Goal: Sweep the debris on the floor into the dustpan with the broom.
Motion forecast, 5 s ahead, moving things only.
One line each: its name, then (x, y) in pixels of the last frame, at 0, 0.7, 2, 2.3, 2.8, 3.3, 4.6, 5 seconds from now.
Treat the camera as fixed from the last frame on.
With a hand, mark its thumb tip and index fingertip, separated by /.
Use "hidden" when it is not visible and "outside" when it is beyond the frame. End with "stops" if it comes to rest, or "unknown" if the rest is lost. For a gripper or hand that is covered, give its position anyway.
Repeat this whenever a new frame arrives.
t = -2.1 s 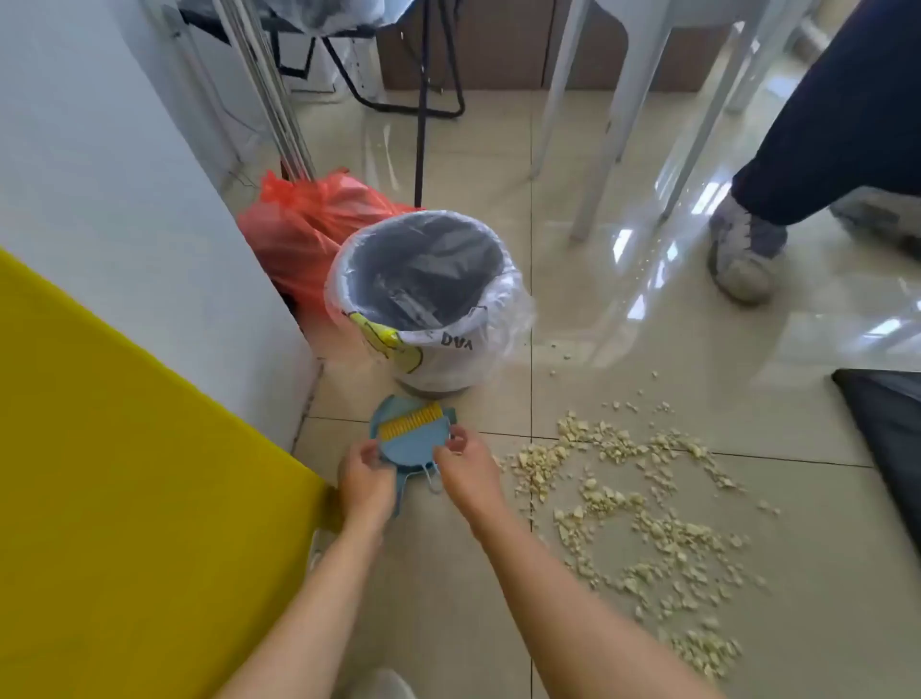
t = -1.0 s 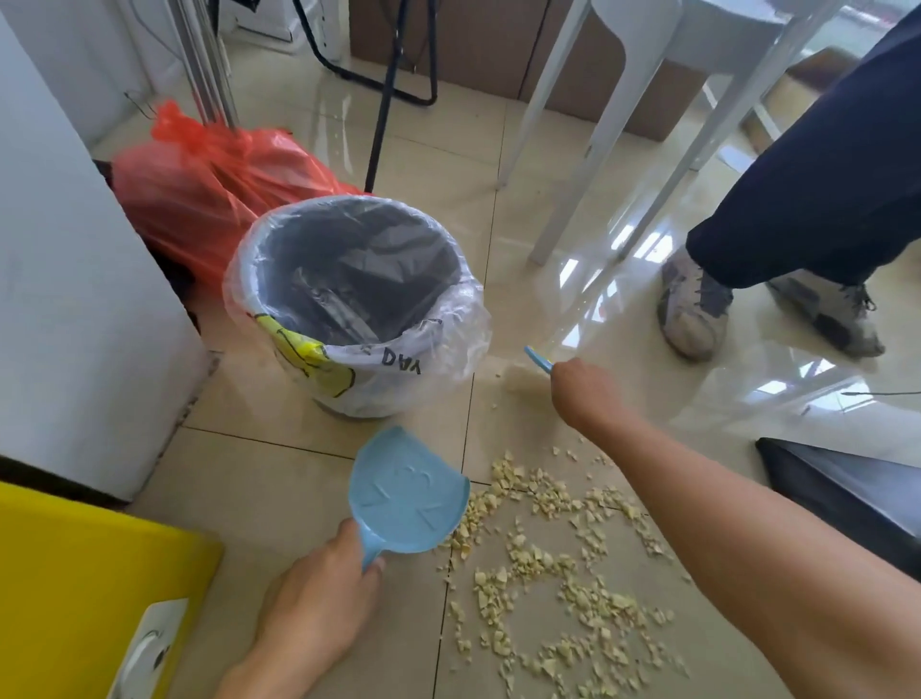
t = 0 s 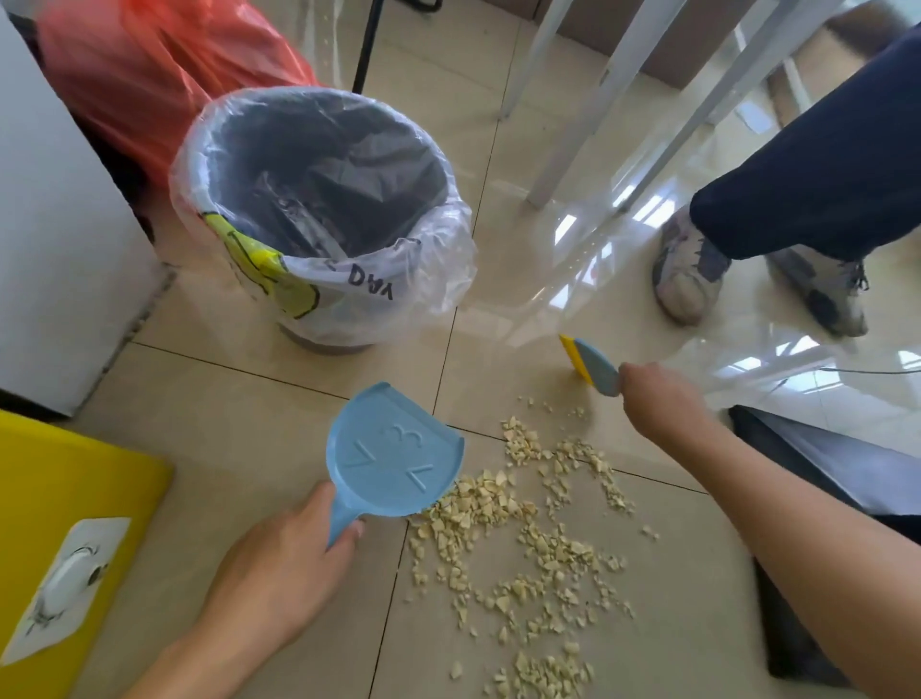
small blue dustpan: (391, 455) (423, 474) (415, 551) (381, 556) (330, 533) (310, 537) (332, 544) (363, 527)
blue hand broom with yellow bristles: (591, 365) (650, 342) (547, 383) (479, 491) (413, 395) (455, 510) (481, 513) (550, 516)
pile of pale yellow debris: (521, 548) (521, 548) (521, 548) (510, 597) (488, 583) (506, 601) (538, 615) (546, 619)
left hand: (359, 510)/(342, 513) (388, 529)/(371, 528) (363, 632)/(350, 626) (329, 635)/(312, 637) (284, 627)/(275, 628) (266, 641)/(258, 641) (301, 645)/(297, 648) (337, 622)/(326, 627)
right hand: (640, 387)/(632, 388) (689, 373)/(681, 364) (579, 413)/(577, 419) (514, 535)/(497, 518) (446, 442)/(431, 402) (502, 539)/(469, 512) (524, 525)/(510, 529) (591, 525)/(588, 537)

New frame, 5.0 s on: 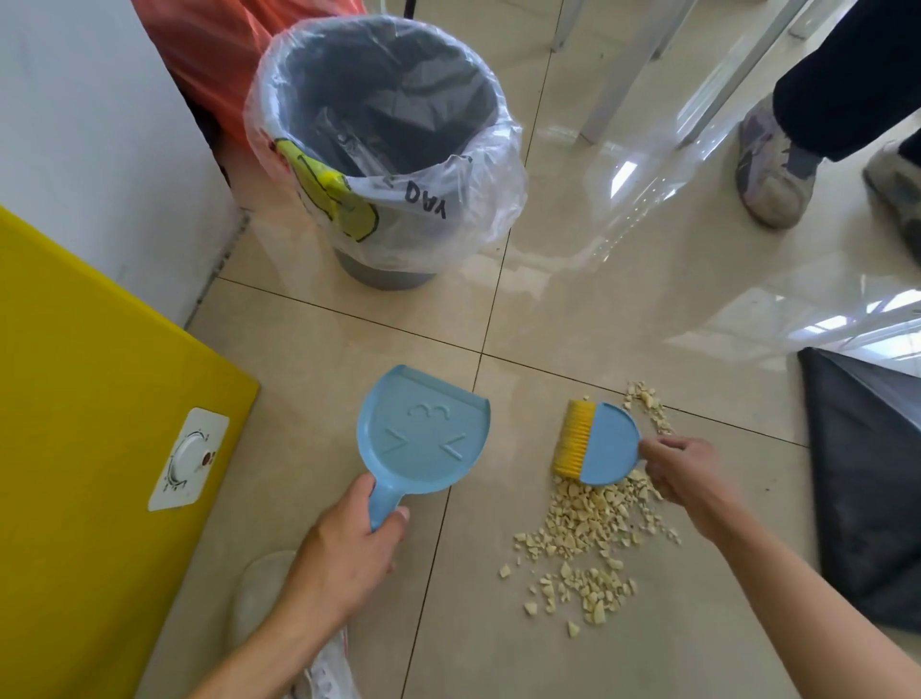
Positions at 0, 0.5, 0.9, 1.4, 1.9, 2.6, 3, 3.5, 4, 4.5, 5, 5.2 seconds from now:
small blue dustpan: (422, 432) (503, 422) (507, 464) (502, 472) (497, 516) (466, 515) (449, 453) (457, 462) (462, 487) (450, 482) (468, 493) (454, 478)
blue hand broom with yellow bristles: (597, 442) (703, 354) (621, 433) (761, 452) (618, 513) (661, 535) (531, 654) (576, 581) (600, 541) (683, 584) (631, 535) (597, 547)
pile of pale yellow debris: (590, 526) (599, 496) (597, 508) (599, 501) (582, 558) (586, 522) (586, 513) (581, 501) (582, 490) stops
left hand: (401, 508)/(392, 511) (459, 472)/(450, 462) (462, 507)/(460, 492) (454, 518)/(454, 505) (448, 562)/(443, 546) (401, 545)/(394, 542) (389, 498)/(374, 494) (399, 516)/(378, 517) (405, 540)/(392, 536) (389, 534)/(373, 535) (405, 544)/(391, 545) (391, 534)/(376, 536)
right hand: (639, 452)/(635, 462) (736, 374)/(733, 392) (647, 471)/(646, 473) (799, 483)/(786, 496) (638, 539)/(648, 561) (674, 539)/(670, 566) (562, 633)/(559, 642) (605, 560)/(597, 554) (642, 526)/(637, 534) (722, 573)/(724, 578) (674, 503)/(665, 512) (640, 540)/(646, 545)

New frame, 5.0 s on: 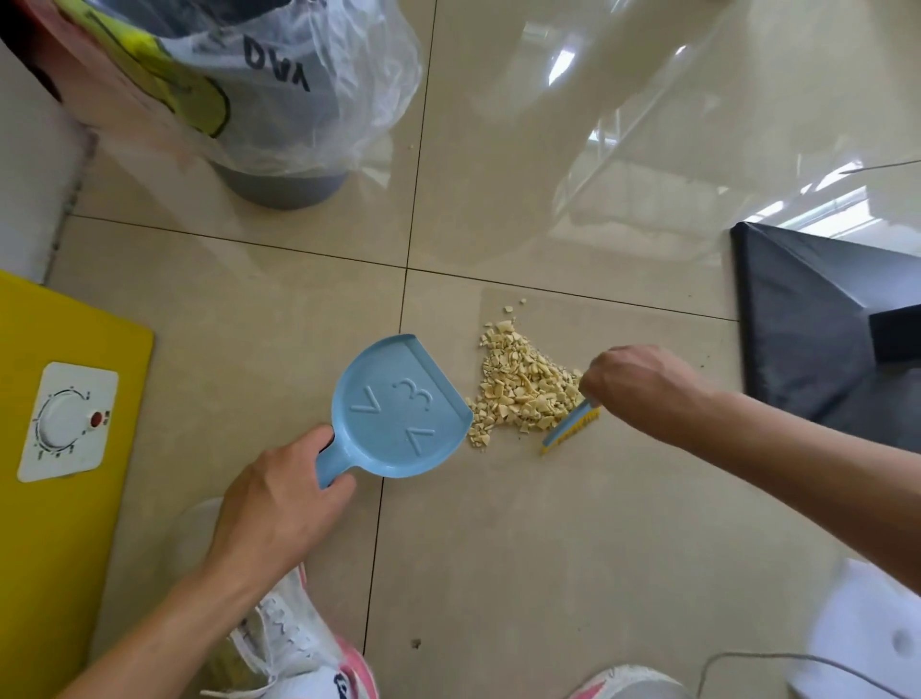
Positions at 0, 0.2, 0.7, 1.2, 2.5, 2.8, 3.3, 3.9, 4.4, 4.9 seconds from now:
small blue dustpan: (399, 409) (382, 397) (363, 395) (371, 395) (356, 396) (401, 408) (429, 413) (435, 424) (397, 435) (399, 433)
blue hand broom with yellow bristles: (570, 425) (534, 440) (494, 384) (541, 276) (502, 385) (618, 351) (554, 384) (463, 411) (543, 305) (477, 386)
pile of pale yellow debris: (521, 386) (521, 384) (538, 402) (528, 390) (515, 421) (526, 404) (512, 409) (432, 425) (398, 439) (398, 437)
left hand: (338, 469)/(321, 473) (321, 462)/(303, 466) (304, 466)/(296, 466) (317, 464)/(311, 467) (298, 469)/(293, 471) (337, 440)/(346, 419) (366, 416)/(371, 424) (387, 428)/(378, 431) (333, 466)/(344, 455) (339, 470)/(344, 464)
right hand: (608, 388)/(600, 398) (574, 426)/(580, 431) (526, 371)/(526, 379) (578, 290)/(575, 306) (542, 393)/(531, 387) (642, 358)/(646, 374) (573, 381)/(572, 405) (483, 409)/(493, 441) (573, 320)/(580, 344) (525, 415)/(497, 395)

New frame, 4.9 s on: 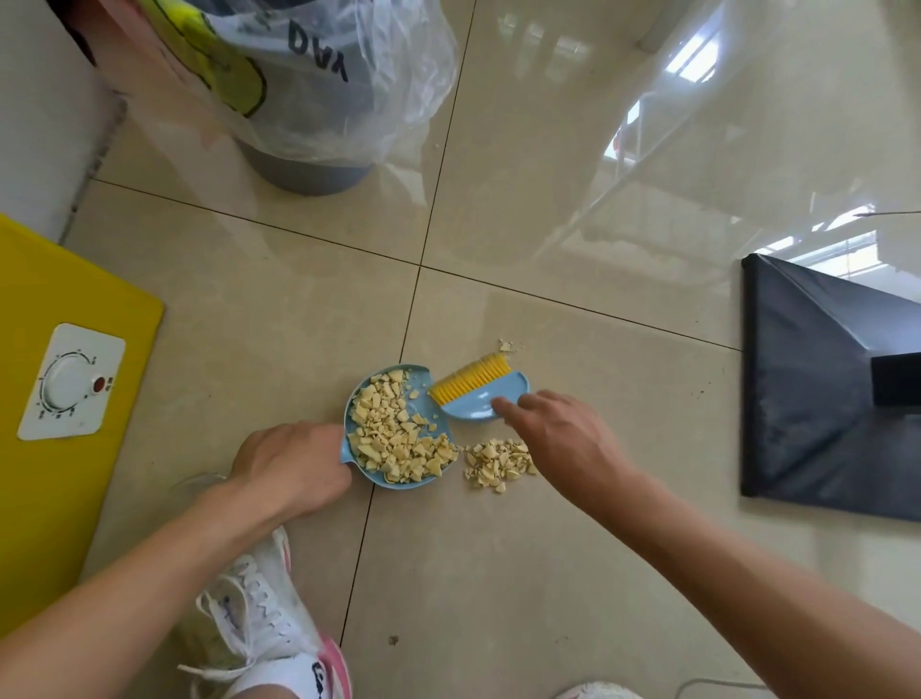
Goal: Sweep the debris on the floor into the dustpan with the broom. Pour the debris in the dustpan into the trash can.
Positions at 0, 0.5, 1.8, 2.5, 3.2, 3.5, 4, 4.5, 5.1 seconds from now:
small blue dustpan: (397, 428) (396, 424) (413, 463) (409, 470) (400, 483) (397, 482) (405, 434) hidden hidden
blue hand broom with yellow bristles: (479, 389) (532, 343) (515, 447) (478, 459) (456, 484) (483, 474) (544, 401) hidden hidden
pile of pale yellow debris: (396, 432) (393, 431) (409, 465) (406, 470) (400, 481) (395, 480) (406, 436) hidden hidden
left hand: (334, 459)/(340, 453) (332, 448)/(338, 439) (347, 472)/(353, 467) (343, 481)/(351, 469) (330, 487)/(338, 481) (318, 489)/(332, 484) (316, 475)/(313, 474) unknown
right hand: (524, 423)/(498, 400) (565, 378)/(559, 381) (526, 468)/(528, 489) (499, 479)/(500, 509) (476, 499)/(483, 535) (512, 492)/(519, 528) (595, 435)/(579, 449) unknown

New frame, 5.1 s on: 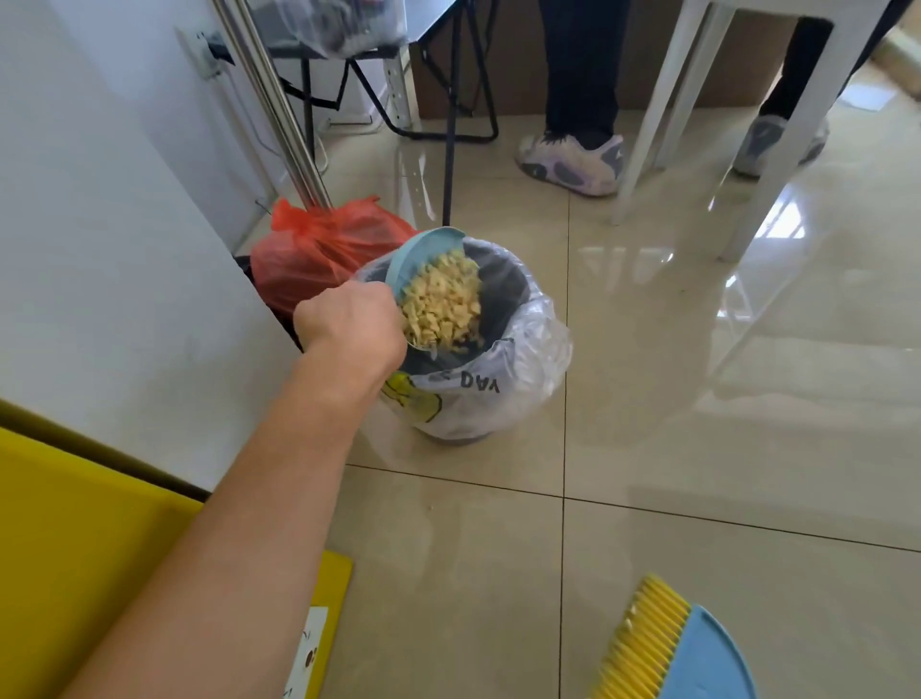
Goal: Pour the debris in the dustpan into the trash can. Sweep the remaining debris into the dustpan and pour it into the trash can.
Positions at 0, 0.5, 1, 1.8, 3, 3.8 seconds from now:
small blue dustpan: hidden hidden hidden (559, 615) (516, 660) outside
blue hand broom with yellow bristles: hidden hidden hidden outside (674, 589) (735, 601)

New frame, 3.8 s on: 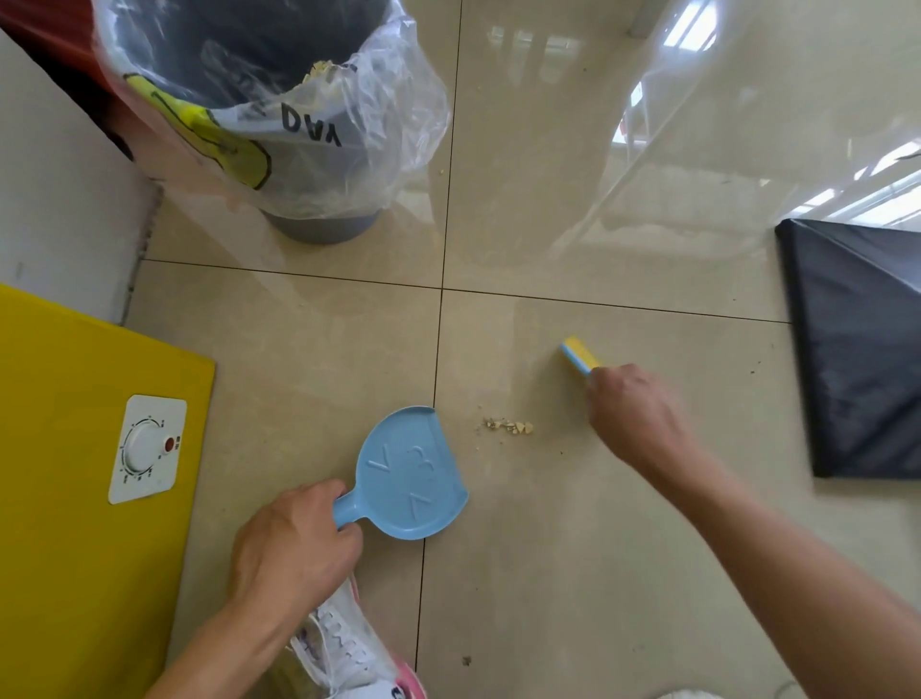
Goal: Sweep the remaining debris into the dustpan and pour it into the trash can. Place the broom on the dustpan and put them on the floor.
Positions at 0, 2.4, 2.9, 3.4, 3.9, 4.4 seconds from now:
small blue dustpan: (407, 474) hidden hidden hidden (258, 299) (289, 285)
blue hand broom with yellow bristles: (580, 357) hidden hidden hidden (262, 295) (283, 282)

